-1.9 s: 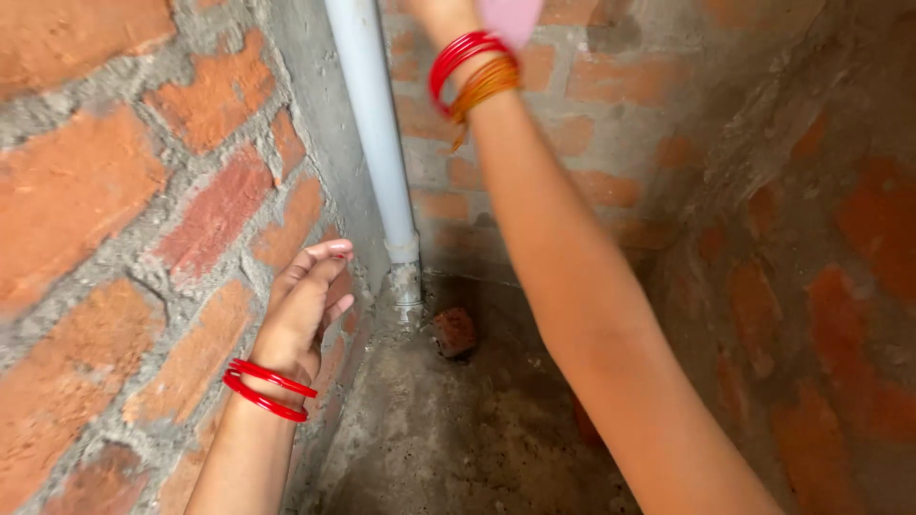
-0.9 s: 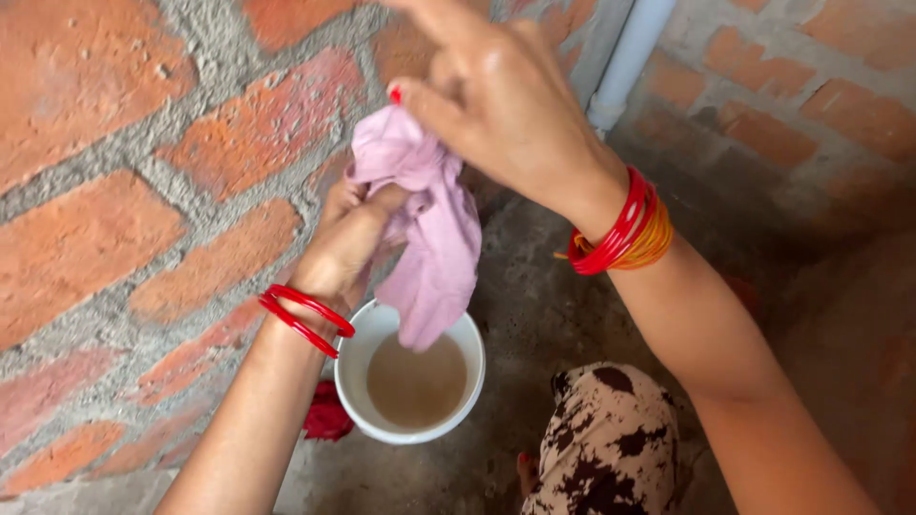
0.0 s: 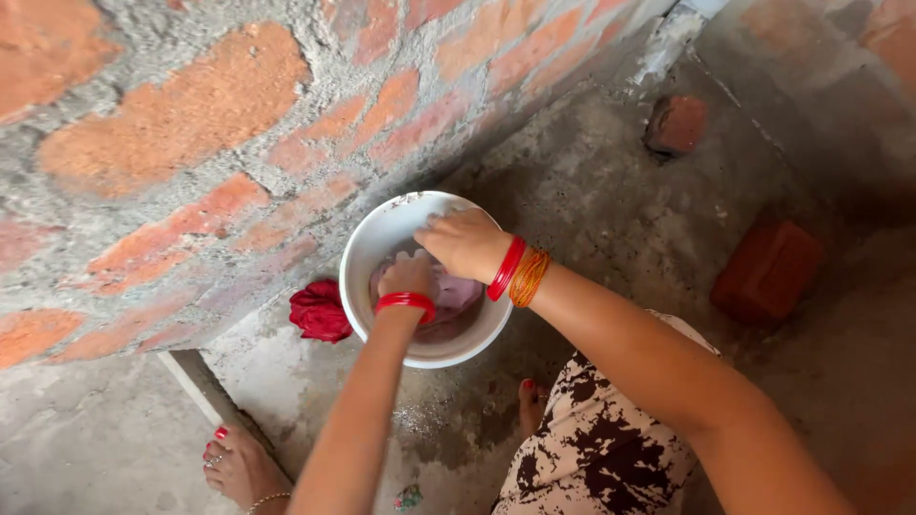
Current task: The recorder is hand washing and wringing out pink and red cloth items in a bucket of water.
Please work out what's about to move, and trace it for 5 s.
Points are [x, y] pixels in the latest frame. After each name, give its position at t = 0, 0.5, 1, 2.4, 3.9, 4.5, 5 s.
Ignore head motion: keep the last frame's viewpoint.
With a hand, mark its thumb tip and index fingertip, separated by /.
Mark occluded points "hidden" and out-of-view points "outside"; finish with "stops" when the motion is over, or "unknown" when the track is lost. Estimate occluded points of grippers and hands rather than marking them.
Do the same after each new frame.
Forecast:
pink cloth: [447, 290] [428, 290] [439, 269] [364, 246] [415, 242] [444, 237] [426, 249]
left hand: [430, 271]/[420, 262] [438, 274]/[426, 279] [444, 256]/[447, 242] [369, 219]/[384, 216] [394, 246]/[421, 234] [424, 243]/[447, 243] [419, 240]/[439, 235]
right hand: [449, 269]/[430, 245] [455, 250]/[450, 236] [472, 266]/[445, 234] [363, 249]/[369, 241] [387, 222]/[385, 211] [401, 202]/[399, 198] [393, 226]/[391, 224]

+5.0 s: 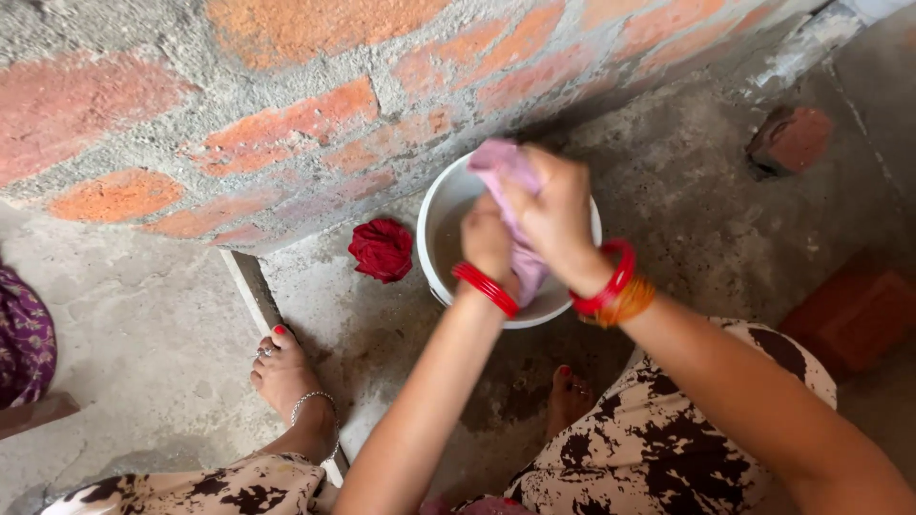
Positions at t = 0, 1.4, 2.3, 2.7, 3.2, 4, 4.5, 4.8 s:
pink cloth: [512, 207] [515, 216] [518, 215] [535, 216] [531, 216] [521, 209] [466, 249] [452, 243]
left hand: [497, 200]/[519, 200] [504, 206]/[526, 200] [501, 199]/[529, 200] [519, 202]/[544, 197] [512, 203]/[522, 198] [490, 169]/[490, 150] [524, 226]/[515, 207] [506, 226]/[496, 220]
right hand: [501, 170]/[498, 169] [503, 186]/[501, 185] [509, 182]/[506, 179] [516, 161]/[514, 163] [510, 158]/[513, 158] [536, 184]/[545, 162] [576, 227]/[569, 210] [593, 229]/[590, 216]

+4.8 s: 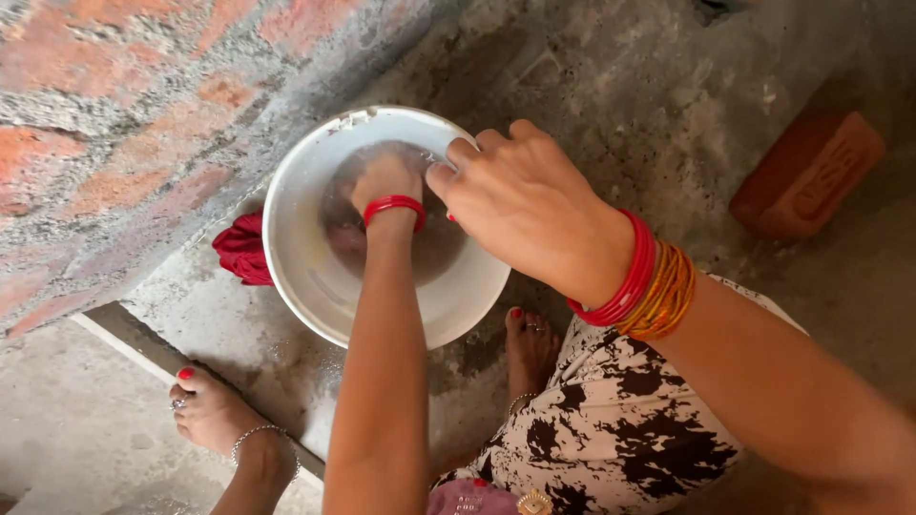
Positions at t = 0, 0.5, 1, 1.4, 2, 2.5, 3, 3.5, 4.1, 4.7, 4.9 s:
pink cloth: [358, 207] [378, 214] [407, 227] [376, 224] [297, 249] [282, 238] [352, 183] [375, 231] [360, 250] [324, 243] [399, 266]
left hand: [413, 168]/[401, 162] [409, 194]/[397, 178] [392, 206]/[393, 201] [358, 186]/[366, 153] [184, 214]/[265, 181] [81, 201]/[202, 201] [331, 193]/[322, 171] [292, 203]/[380, 194] [260, 167]/[347, 201] [242, 182]/[325, 188] [312, 192]/[381, 195]
right hand: [466, 197]/[458, 179] [461, 212]/[452, 193] [426, 199]/[414, 180] [396, 204]/[385, 168] [266, 211]/[293, 203] [315, 232]/[307, 193] [366, 168]/[352, 135] [277, 146]/[321, 180] [291, 209]/[343, 231] [284, 267]/[317, 260] [294, 157]/[352, 192]

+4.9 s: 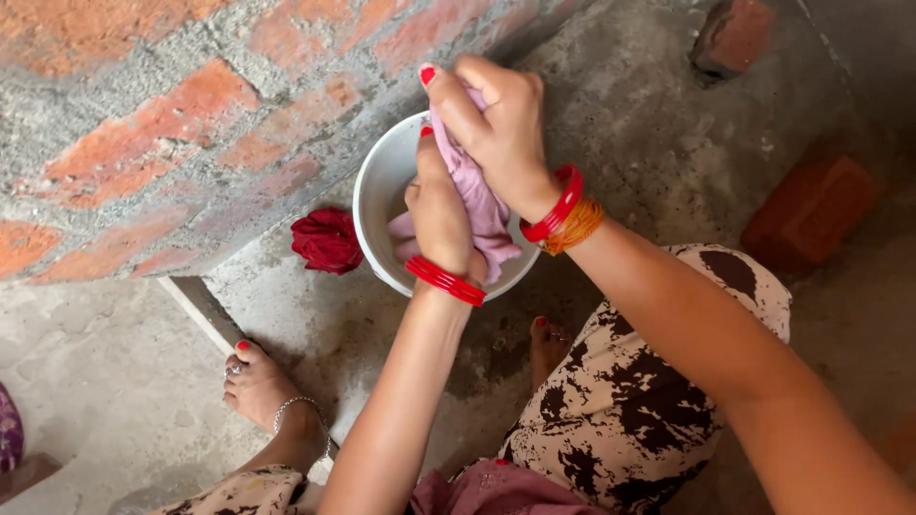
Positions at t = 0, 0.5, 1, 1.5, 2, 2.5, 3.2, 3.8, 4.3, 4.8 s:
pink cloth: [472, 193] [474, 185] [451, 165] [448, 120] [459, 185] [498, 245] [463, 178] [456, 243] [453, 226] [455, 193]
left hand: [416, 132]/[463, 144] [414, 116]/[468, 124] [436, 97]/[474, 101] [406, 52]/[460, 45] [442, 184]/[432, 165] [441, 170]/[460, 111] [417, 152]/[433, 114] [426, 141]/[437, 105] [422, 144]/[433, 109] [415, 156]/[416, 121]
right hand: [427, 85]/[453, 123] [422, 80]/[445, 114] [458, 46]/[468, 50] [458, 185]/[446, 147] [474, 191]/[470, 173] [439, 216]/[443, 210] [476, 162]/[468, 149] [448, 252]/[437, 239] [441, 232]/[437, 216] [434, 186]/[432, 174]

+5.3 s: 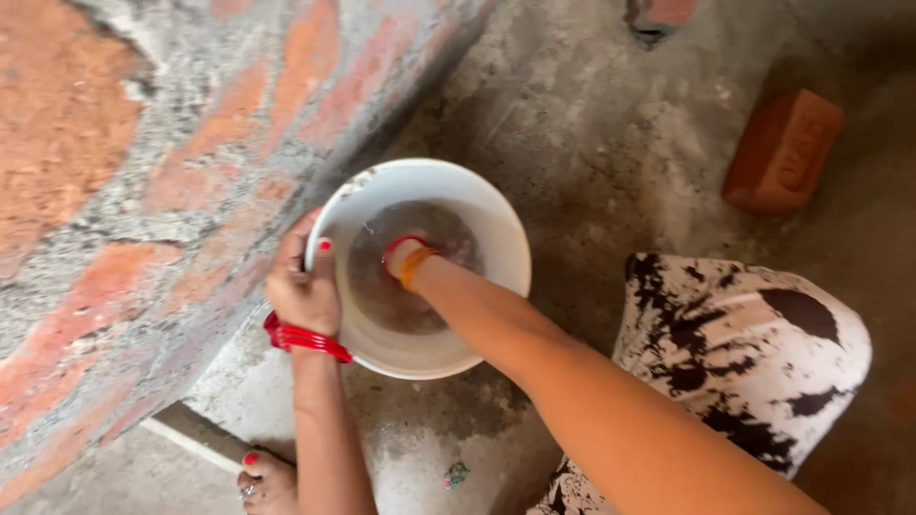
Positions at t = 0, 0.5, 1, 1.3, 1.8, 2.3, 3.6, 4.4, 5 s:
pink cloth: [401, 262] [391, 284] [390, 311] [383, 299] [345, 268] [294, 313] [286, 289] [283, 307] [405, 325]
left hand: [321, 241]/[316, 208] [309, 249]/[299, 216] [399, 300]/[393, 273] [372, 293]/[382, 275] [224, 246]/[268, 218] [257, 279]/[305, 283] [299, 271]/[330, 256] [257, 306]/[296, 307] [310, 270]/[346, 247]
right hand: [381, 241]/[380, 235] [384, 273]/[362, 255] [400, 286]/[372, 272] [346, 299]/[310, 256] [367, 253]/[367, 228] [303, 354]/[333, 329] [309, 327]/[324, 321] [290, 371]/[320, 358] [294, 270]/[324, 272]

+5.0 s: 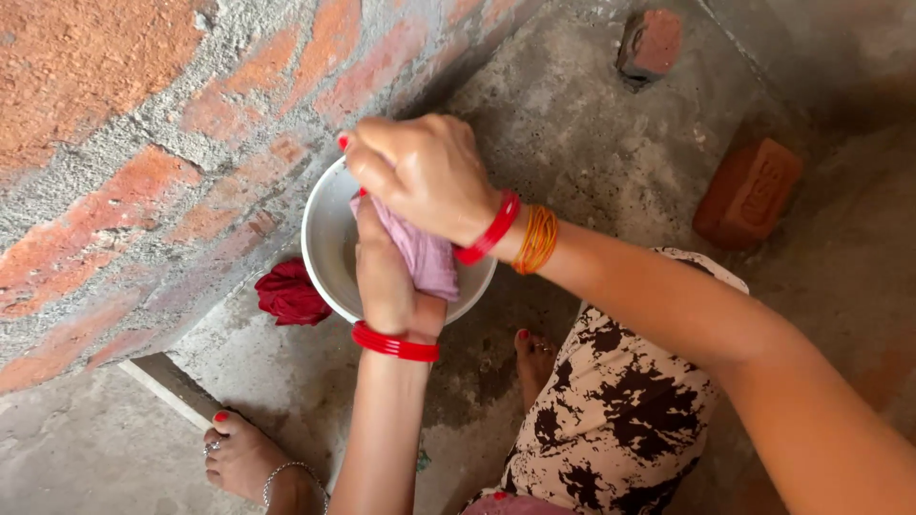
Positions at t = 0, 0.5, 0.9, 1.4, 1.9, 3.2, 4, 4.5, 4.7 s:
pink cloth: [418, 246] [412, 180] [347, 197] [402, 242] [359, 214] [417, 216] [382, 224] [406, 243] [420, 235]
left hand: [349, 194]/[379, 181] [400, 192]/[419, 175] [293, 157]/[318, 135] [341, 187]/[375, 167] [296, 168]/[333, 155] [341, 210]/[323, 148] [314, 201]/[307, 178] [319, 199]/[315, 177] [319, 199]/[315, 178]
right hand: [345, 173]/[365, 183] [379, 91]/[403, 128] [379, 209]/[351, 186] [351, 173]/[384, 188] [346, 143]/[346, 166] [395, 237]/[387, 222] [386, 264]/[368, 244] [384, 255]/[361, 233] [403, 248]/[390, 237]

